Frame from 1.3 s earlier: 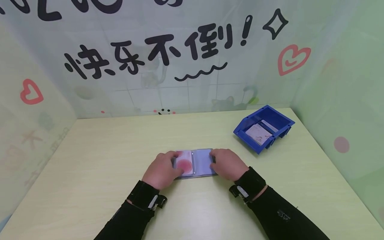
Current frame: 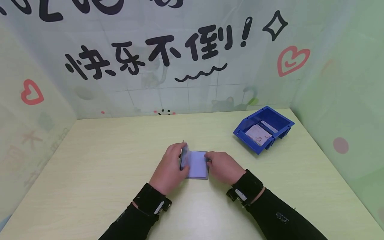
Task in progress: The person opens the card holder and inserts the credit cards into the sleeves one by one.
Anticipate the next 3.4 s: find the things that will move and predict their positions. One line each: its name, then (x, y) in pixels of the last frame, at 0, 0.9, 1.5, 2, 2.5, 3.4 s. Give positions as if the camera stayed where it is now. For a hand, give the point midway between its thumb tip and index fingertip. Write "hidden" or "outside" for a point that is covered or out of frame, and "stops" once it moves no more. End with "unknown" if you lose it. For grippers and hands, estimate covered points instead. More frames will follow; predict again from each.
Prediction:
left hand: (186, 153) (194, 170) (190, 168) (191, 169) (190, 171) (188, 172)
right hand: (203, 160) (203, 156) (196, 156) (192, 159) (192, 163) (189, 163)

